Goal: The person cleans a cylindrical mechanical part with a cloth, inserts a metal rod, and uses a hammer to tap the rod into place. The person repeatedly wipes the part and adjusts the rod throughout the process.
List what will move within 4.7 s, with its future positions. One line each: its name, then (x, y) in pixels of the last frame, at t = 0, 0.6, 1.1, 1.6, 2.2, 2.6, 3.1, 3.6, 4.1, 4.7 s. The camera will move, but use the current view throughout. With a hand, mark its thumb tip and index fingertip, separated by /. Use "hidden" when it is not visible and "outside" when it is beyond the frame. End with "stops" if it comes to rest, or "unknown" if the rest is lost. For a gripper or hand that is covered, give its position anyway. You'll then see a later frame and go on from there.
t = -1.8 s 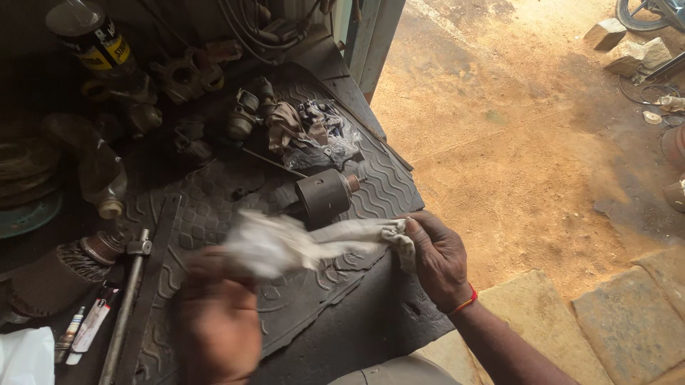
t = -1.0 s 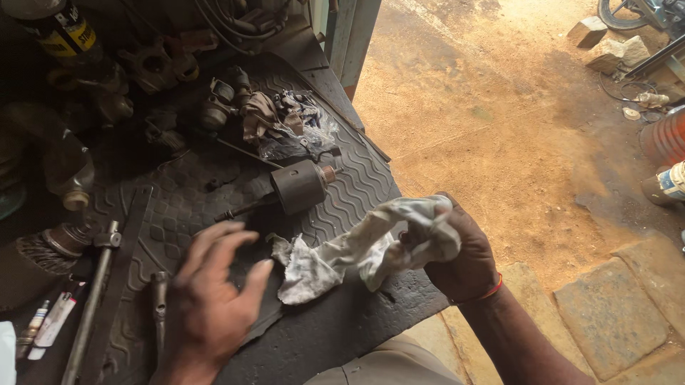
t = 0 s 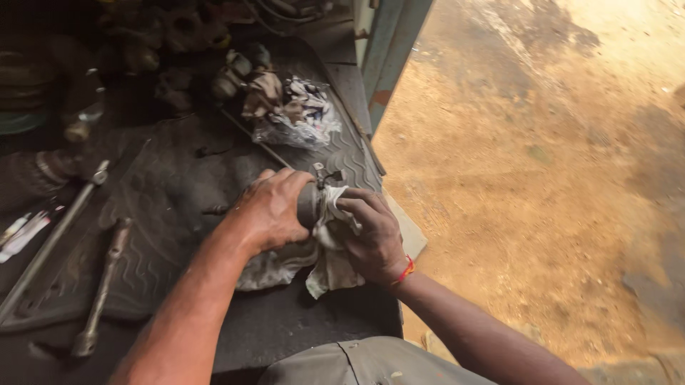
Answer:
white cloth rag: (321, 251) (320, 250) (311, 239) (312, 242) (314, 233) (305, 247) (281, 256) (301, 249) (310, 251) (373, 261)
dark cylindrical motor housing: (303, 205) (293, 201) (296, 195) (295, 201) (305, 198) (299, 198) (319, 196) (320, 198) (319, 195) (306, 202)
motor armature with shaft and copper end: hidden hidden (253, 201) (256, 207) (266, 202) (259, 205) hidden hidden hidden (333, 201)
left hand: (302, 229)/(310, 177) (285, 236)/(285, 164) (140, 313)/(118, 295) (164, 323)/(139, 303) (163, 309)/(141, 297) (160, 321)/(144, 304) unknown
right hand: (335, 226)/(340, 202) (339, 212)/(338, 186) (352, 205)/(348, 178) (352, 206)/(348, 185) (360, 203)/(353, 183) (348, 207)/(350, 183) (336, 219)/(347, 183) (336, 216)/(346, 181) (341, 212)/(344, 197) (451, 235)/(424, 227)

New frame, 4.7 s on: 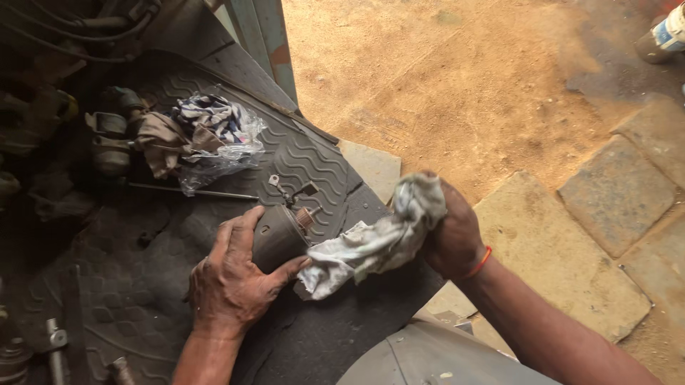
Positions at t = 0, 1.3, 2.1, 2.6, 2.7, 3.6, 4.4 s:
white cloth rag: (375, 241) (326, 257) (320, 286) (131, 272) (146, 280) stops
dark cylindrical motor housing: (277, 237) (278, 241) (281, 242) (286, 240) (283, 243) (275, 252) (275, 252)
left hand: (305, 263)/(259, 205) (295, 271)/(266, 209) (303, 270)/(269, 209) (300, 272)/(281, 214) (289, 275)/(264, 213) (259, 300)/(213, 244) (255, 300)/(206, 250)
right hand: (435, 180)/(405, 188) (315, 219)/(317, 212) (327, 306)/(314, 282) (177, 382)/(152, 330) outside outside (503, 369)/(494, 346)

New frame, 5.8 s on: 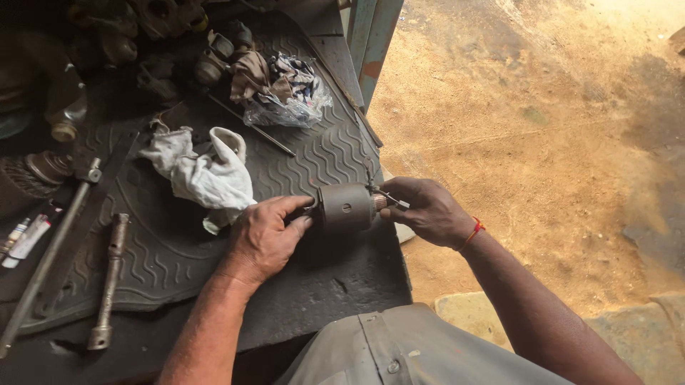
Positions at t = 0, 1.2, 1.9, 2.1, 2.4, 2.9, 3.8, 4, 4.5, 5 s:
dark cylindrical motor housing: (346, 209) (351, 191) (350, 194) (353, 189) stops
motor armature with shaft and copper end: (378, 201) (384, 187) (383, 191) (386, 183) (383, 184) (379, 182) (380, 185) (382, 187) (382, 185) (384, 181)
left hand: (308, 220)/(307, 200) (325, 198)/(328, 181) (321, 205)/(320, 192) (322, 203)/(325, 189) (322, 201)/(325, 187) (318, 197)/(321, 182) (323, 193)/(320, 181) (321, 194)/(321, 179) (318, 206)/(314, 184) (319, 200)/(316, 183)
right hand: (380, 213)/(374, 194) (386, 191)/(381, 184) (387, 180)/(382, 192) (389, 193)/(381, 171) (385, 183)/(385, 192) (382, 181)/(384, 191) (386, 187)/(383, 190) (382, 182)/(385, 189) (385, 184)/(382, 181) (385, 192)/(383, 179)

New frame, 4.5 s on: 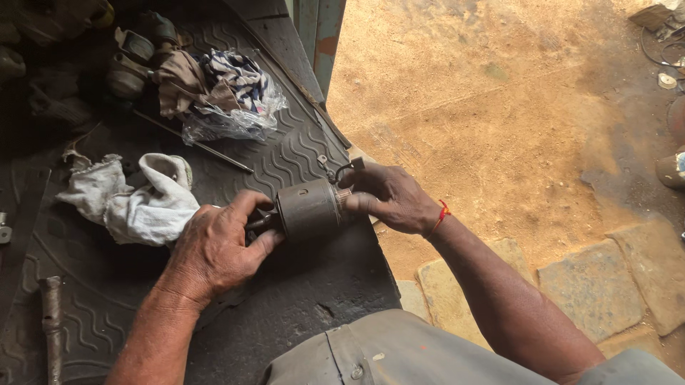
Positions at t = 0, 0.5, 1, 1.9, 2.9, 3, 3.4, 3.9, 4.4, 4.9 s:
dark cylindrical motor housing: (308, 210) (308, 208) (309, 206) (306, 205) (307, 206) (307, 205) (311, 206) (307, 206) (308, 200) (317, 199)
left hand: (274, 235)/(266, 209) (273, 230)/(267, 209) (271, 229)/(267, 210) (273, 228)/(269, 210) (276, 222)/(270, 216) (276, 235)/(266, 207) (278, 234)/(272, 202) (279, 222)/(274, 215) (274, 223)/(267, 199) (325, 244)/(311, 160)
right hand: (345, 199)/(342, 189) (347, 210)/(342, 189) (348, 211)/(343, 187) (347, 209)/(340, 186) (342, 199)/(342, 195) (345, 201)/(345, 186) (348, 202)/(346, 185) (346, 196)/(351, 196) (358, 208)/(347, 188) (364, 201)/(348, 179)

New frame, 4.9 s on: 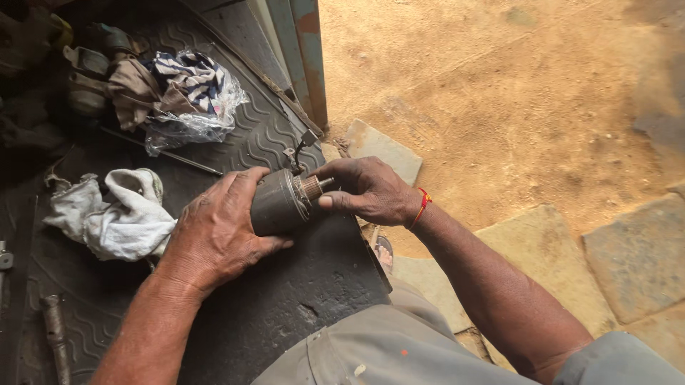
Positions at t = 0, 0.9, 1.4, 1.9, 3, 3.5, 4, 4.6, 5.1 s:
dark cylindrical motor housing: (276, 202) (277, 206) (278, 204) (278, 203) (284, 216) (281, 222) (283, 226) (273, 225) (274, 225)
motor armature with shaft and copper end: (309, 189) (308, 194) (310, 194) (311, 194) (313, 206) (315, 207) (311, 213) (305, 213) (301, 215)
left hand: (288, 246)/(265, 165) (293, 250)/(269, 175) (293, 247)/(270, 169) (288, 246)/(269, 168) (289, 256)/(273, 181) (283, 256)/(267, 188) (289, 262)/(274, 192) (278, 263)/(266, 188) (281, 260)/(268, 186)
right hand: (321, 200)/(310, 178) (317, 203)/(312, 183) (321, 208)/(311, 182) (324, 205)/(313, 179) (312, 207)/(319, 195) (336, 218)/(329, 188) (316, 218)/(333, 208) (323, 223)/(317, 196) (309, 228)/(317, 201)

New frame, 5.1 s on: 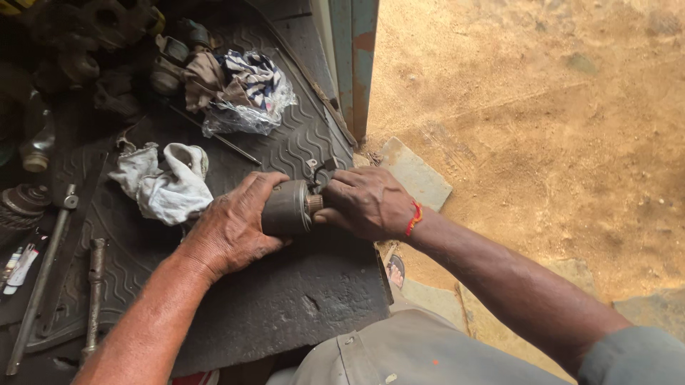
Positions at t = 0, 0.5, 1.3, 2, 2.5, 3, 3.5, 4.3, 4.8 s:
dark cylindrical motor housing: (286, 207) (281, 206) (271, 211) (274, 179) (255, 165) (255, 159) (254, 152) stops
motor armature with shaft and copper end: (314, 204) (309, 203) (253, 221) (210, 235) (216, 233) (226, 231) (205, 235) (221, 242) (333, 236)
flat dark hacksaw blade: (73, 246) (73, 246) (73, 246) (73, 246) (73, 246) (73, 246) (73, 246) (120, 230) (400, 171)
left hand: (288, 242)/(288, 171) (283, 243)/(287, 174) (256, 238)/(263, 178) (207, 259)/(196, 241) (211, 260)/(196, 249) (235, 252)/(210, 214) (226, 253)/(183, 217) (242, 252)/(218, 251) (339, 258)/(328, 209)
right hand: (319, 217)/(331, 195) (320, 220)/(322, 193) (292, 255)/(263, 175) (277, 198)/(264, 170) (281, 213)/(248, 138) (219, 197)/(199, 146) (130, 193)/(109, 180) (230, 222)/(218, 210) (417, 243)/(419, 222)

